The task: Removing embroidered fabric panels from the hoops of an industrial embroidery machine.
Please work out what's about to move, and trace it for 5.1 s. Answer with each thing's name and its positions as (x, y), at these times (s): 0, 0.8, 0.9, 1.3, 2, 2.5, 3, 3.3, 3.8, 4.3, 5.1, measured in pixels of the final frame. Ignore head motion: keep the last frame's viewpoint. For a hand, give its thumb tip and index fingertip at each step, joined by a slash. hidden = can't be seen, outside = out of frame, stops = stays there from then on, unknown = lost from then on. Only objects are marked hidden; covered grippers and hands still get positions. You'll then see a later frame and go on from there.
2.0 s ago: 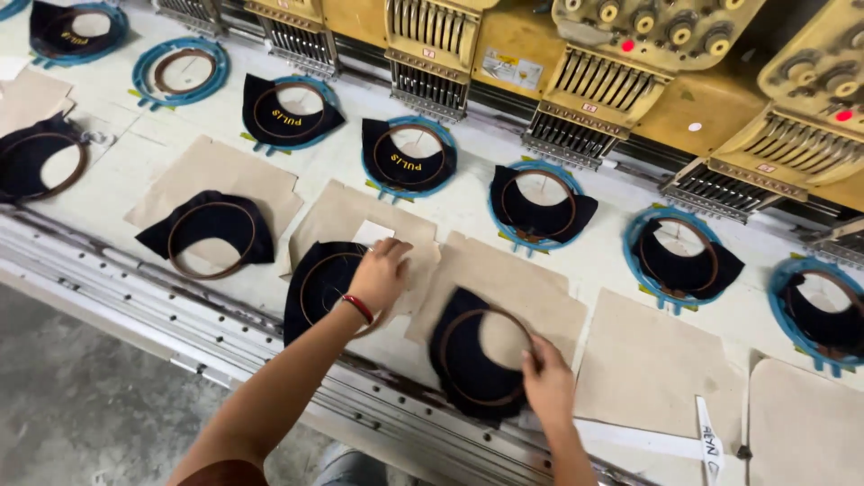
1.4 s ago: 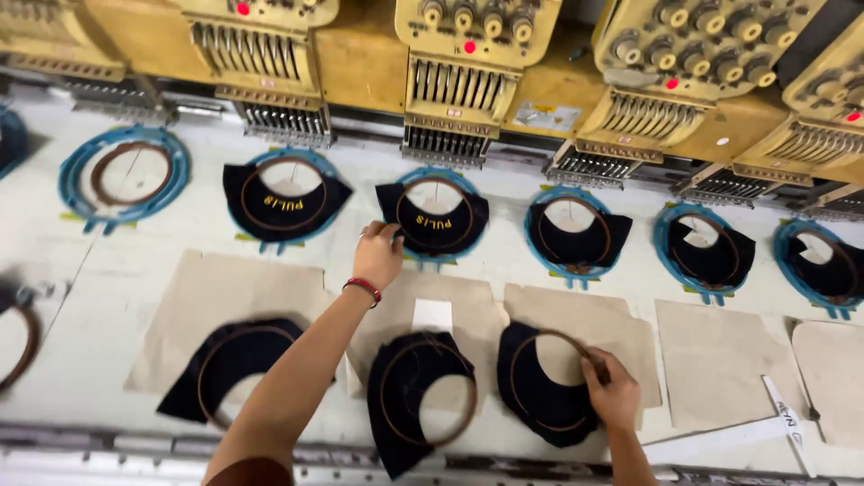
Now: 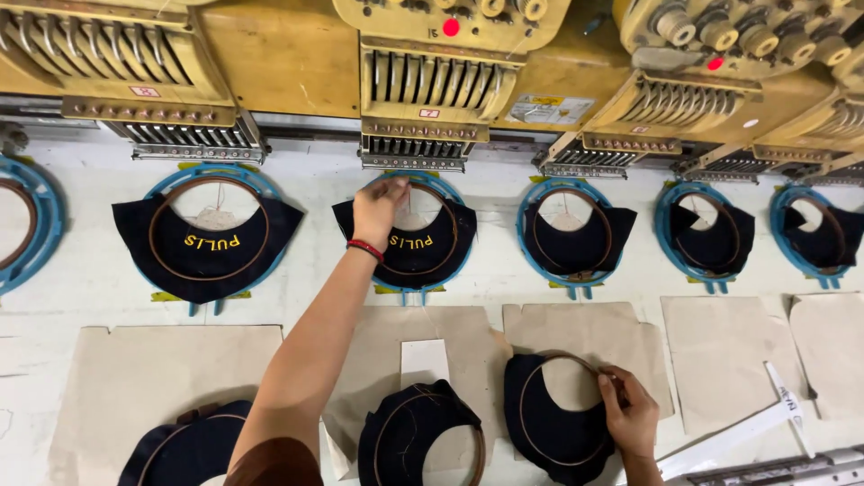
plain navy fabric panel in brown hoop: (559, 413) (558, 414) (557, 413) (568, 426) (568, 426) (568, 426) (570, 432) (588, 473) (460, 336) (414, 249) (416, 242)
navy PULIS embroidered panel in brown hoop: (412, 236) (412, 236) (412, 236) (403, 238) (439, 268) (480, 346) (734, 473) (708, 472) (688, 441) stops
left hand: (407, 184)/(408, 183) (397, 168)/(408, 167) (400, 164)/(407, 162) (416, 310)/(415, 273) (363, 292)/(349, 264) (394, 261)/(402, 237) (592, 385)/(601, 368) (593, 401)/(604, 390) (457, 272)/(455, 267) (408, 227)/(394, 193) (421, 232)/(387, 198)
right hand: (604, 378)/(605, 370) (603, 378)/(603, 370) (602, 378)/(602, 369) (651, 371)/(637, 360) (454, 296)/(456, 274) (518, 403)/(524, 369) outside outside/(743, 485) (496, 302)/(501, 296) (450, 227)/(451, 212) (451, 221)/(443, 200)

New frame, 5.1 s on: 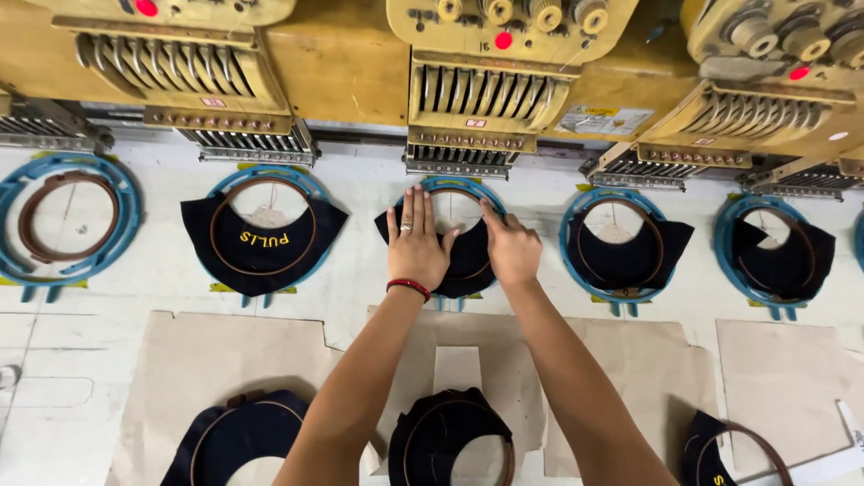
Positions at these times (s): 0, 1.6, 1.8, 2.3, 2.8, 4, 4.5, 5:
plain navy fabric panel in brown hoop: (451, 443) (451, 443) (451, 443) (451, 443) (451, 443) (289, 363) (274, 232) (280, 234)
navy PULIS embroidered panel in brown hoop: (263, 234) (263, 234) (263, 234) (278, 272) (310, 372) outside stops
left hand: (459, 231)/(427, 195) (275, 202)/(281, 194) (255, 244)/(263, 247) (248, 336)/(248, 325) (235, 242)/(245, 240) (257, 330)/(250, 311) (245, 220)/(234, 194) (246, 215)/(240, 208)
right hand: (490, 221)/(484, 200) (468, 471)/(460, 442) (360, 444)/(353, 414) (283, 289)/(308, 287) (312, 399)/(339, 377) (332, 367)/(362, 337) (324, 216)/(330, 197) (334, 243)/(346, 214)

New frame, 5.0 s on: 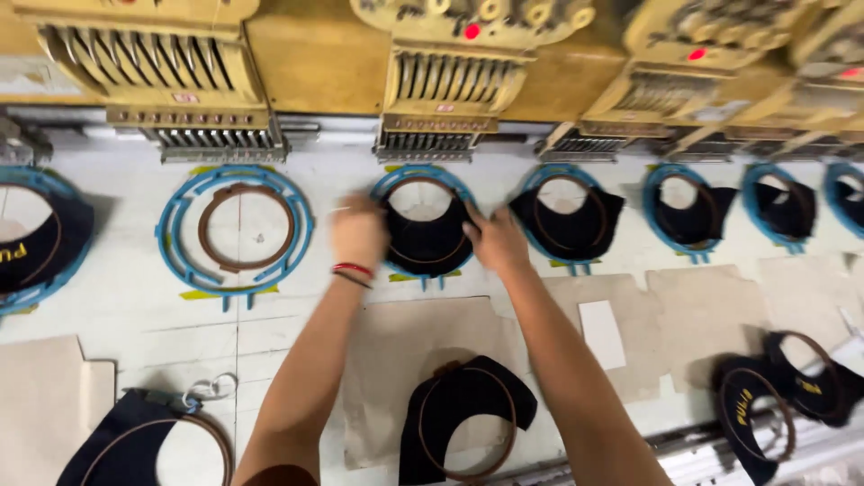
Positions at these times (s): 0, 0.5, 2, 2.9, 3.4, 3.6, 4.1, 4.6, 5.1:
plain navy fabric panel in brown hoop: (467, 420) (469, 410) (418, 418) stops
navy PULIS embroidered panel in brown hoop: (34, 239) (34, 239) (34, 239) (34, 239) (16, 235) outside (13, 303) (28, 443) outside
left hand: (380, 210)/(372, 205) (366, 386)/(373, 362) (16, 239)/(18, 240) (16, 239)/(28, 241) (13, 303)/(23, 286) outside outside/(10, 248) outside outside
right hand: (464, 227)/(469, 201) (498, 427)/(526, 385) unknown

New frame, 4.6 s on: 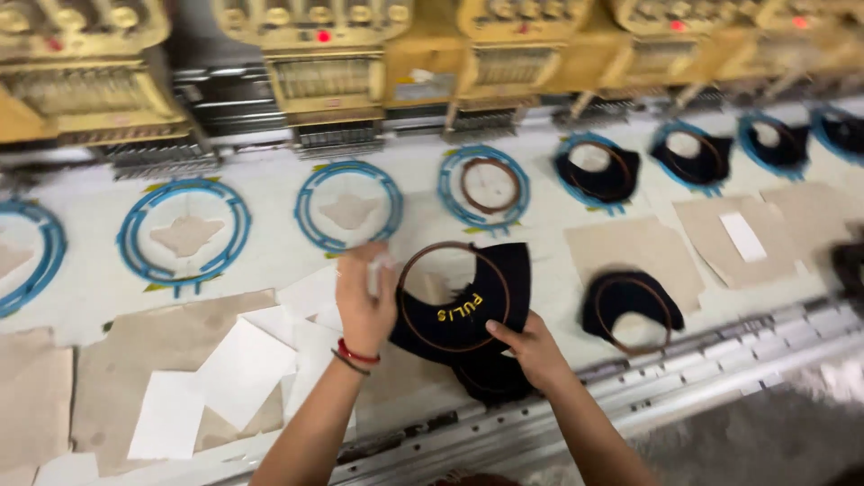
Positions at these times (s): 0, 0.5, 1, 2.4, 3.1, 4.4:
plain navy fabric panel in brown hoop: (495, 379) (495, 379) (480, 352) (345, 227) (356, 202) (355, 201)
navy PULIS embroidered panel in brown hoop: (458, 302) (676, 429) (700, 430) hidden hidden (578, 352)
left hand: (389, 264)/(388, 249) (640, 384)/(643, 363) (505, 327)/(517, 320) (318, 214)/(313, 216) (324, 190)/(322, 184) (316, 224)/(293, 201)
right hand: (487, 322)/(482, 302) (706, 461)/(698, 444) (717, 475)/(719, 446) (354, 195)/(343, 174) (381, 191)/(375, 166) (510, 230)/(506, 213)

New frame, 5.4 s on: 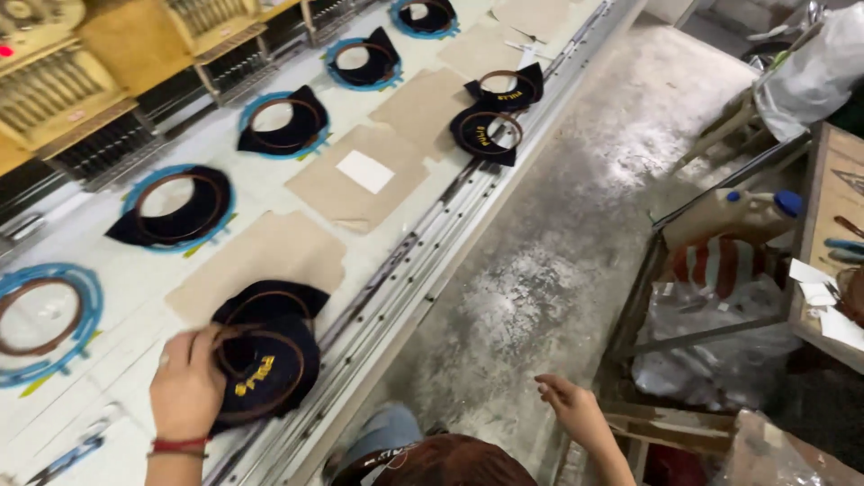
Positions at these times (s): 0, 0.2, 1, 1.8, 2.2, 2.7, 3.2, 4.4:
navy PULIS embroidered panel in brown hoop: (259, 367) (378, 254) (515, 131) (582, 86) (600, 138) (701, 190) (850, 170) (803, 47)
left hand: (206, 358)/(218, 329) (336, 232)/(366, 213) (518, 102)/(535, 99) (564, 68)/(579, 60) (617, 146)/(593, 142) (728, 193)/(703, 177) (825, 177)/(803, 159) (790, 27)/(795, 29)
right hand: (540, 385)/(535, 382) (570, 337)/(560, 333) (606, 261)/(597, 261) (596, 82)/(619, 77) (626, 132)/(619, 139) (709, 215)/(687, 209) outside (775, 94)/(781, 85)

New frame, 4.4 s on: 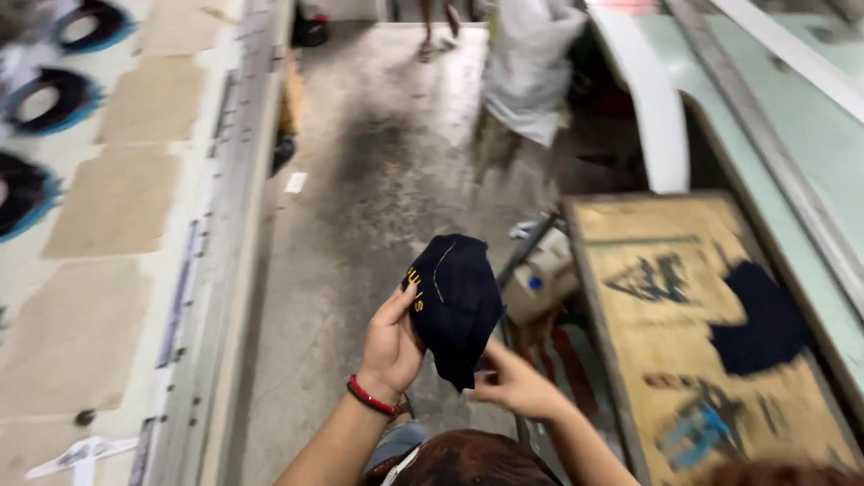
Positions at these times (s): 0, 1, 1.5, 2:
navy PULIS embroidered panel in brown hoop: (454, 305) (469, 187) (613, 185) outside
left hand: (414, 287)/(426, 269) (441, 165)/(454, 166) (610, 147)/(611, 159) outside
right hand: (467, 389)/(469, 340) (555, 166)/(551, 191) (676, 225)/(667, 225) unknown

